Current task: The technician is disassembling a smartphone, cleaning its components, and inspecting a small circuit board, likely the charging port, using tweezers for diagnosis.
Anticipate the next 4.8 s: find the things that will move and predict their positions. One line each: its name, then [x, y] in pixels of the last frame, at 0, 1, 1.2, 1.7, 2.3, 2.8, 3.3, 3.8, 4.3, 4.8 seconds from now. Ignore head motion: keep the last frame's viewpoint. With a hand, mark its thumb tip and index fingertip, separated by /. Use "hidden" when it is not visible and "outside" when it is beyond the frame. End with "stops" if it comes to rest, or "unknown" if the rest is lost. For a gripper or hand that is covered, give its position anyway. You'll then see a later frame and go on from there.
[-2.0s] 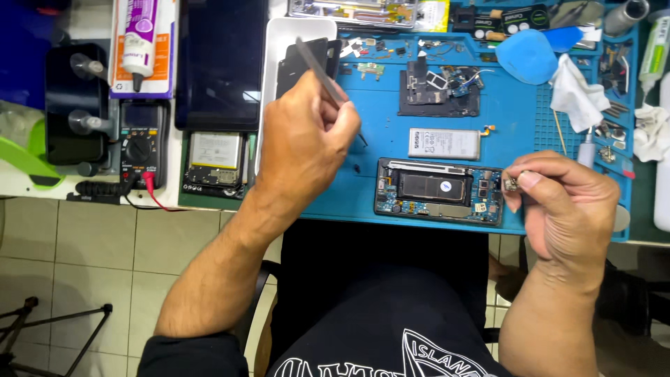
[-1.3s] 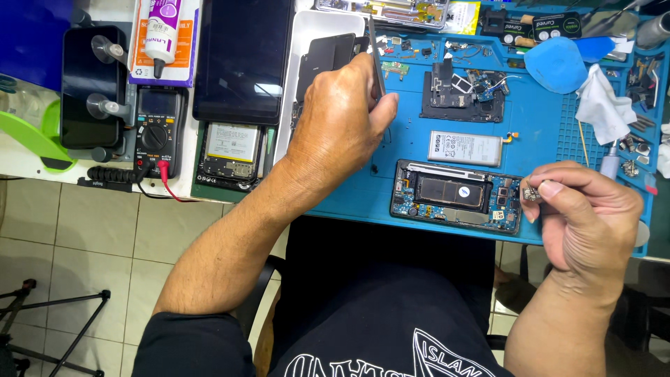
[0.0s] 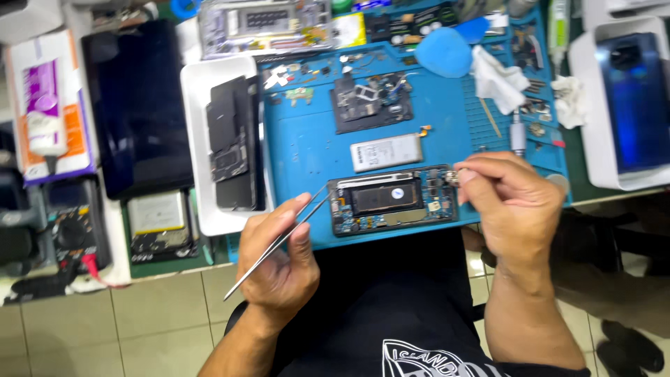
metal tweezers: [275, 246] [320, 233] [320, 232] [317, 236] [311, 241] [313, 242] [316, 240] [318, 241] [314, 243] [312, 245]
small charging port board: [452, 176] [532, 191] [532, 191] [532, 191] [532, 191] [529, 196] [577, 141] [563, 131] hidden hidden
left hand: [308, 227]/[294, 218] [338, 219]/[324, 214] [340, 218]/[324, 212] [338, 220]/[322, 214] [334, 223]/[319, 216] stops
right hand: [465, 168]/[467, 164] [607, 131]/[592, 127] [591, 134]/[578, 126] [587, 140]/[576, 131] [599, 143]/[599, 127] [537, 198]/[545, 188] [593, 139]/[601, 139] [567, 121]/[575, 116] [547, 124]/[557, 124] [548, 134]/[553, 136]

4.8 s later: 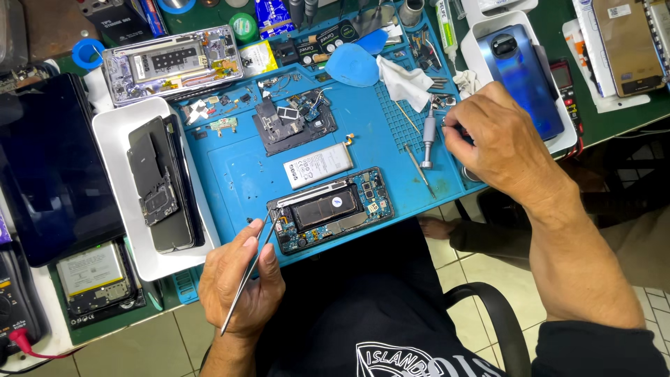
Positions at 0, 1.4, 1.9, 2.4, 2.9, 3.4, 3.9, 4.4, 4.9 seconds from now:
metal tweezers: [247, 272] [301, 232] [310, 244] [308, 242] [306, 241] [301, 240] [294, 243] [291, 242] [287, 232]
small charging port board: hidden [393, 162] [383, 165] [376, 165] [374, 166] [374, 166] [370, 172] [365, 175] [361, 176]
left hand: [267, 246]/[250, 243] [335, 221]/[315, 209] [344, 222]/[325, 215] [337, 221]/[320, 217] [336, 218]/[318, 215] [333, 217]/[316, 214] [317, 221]/[308, 219] [315, 220]/[305, 220] [305, 218]/[299, 216]
right hand: [450, 124]/[453, 126] [396, 158]/[382, 155] [386, 161]/[379, 163] [377, 164]/[372, 164] [375, 167]/[368, 164] [374, 170]/[369, 168] [374, 168]/[367, 167] [371, 172]/[365, 173] [368, 175]/[366, 178]

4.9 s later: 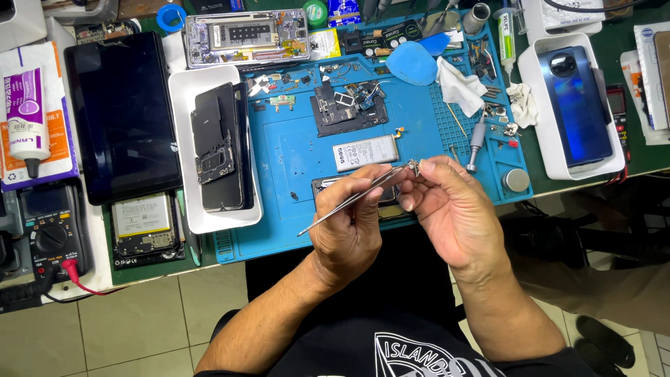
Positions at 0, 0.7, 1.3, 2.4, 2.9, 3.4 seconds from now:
metal tweezers: [353, 199] [349, 201] [351, 207] [355, 215] [339, 184] [333, 164]
left hand: [373, 188]/[366, 185] [366, 192]/[358, 189] [375, 191]/[366, 190] [384, 198]/[378, 195] [369, 185]/[361, 181] [350, 158]/[346, 155]

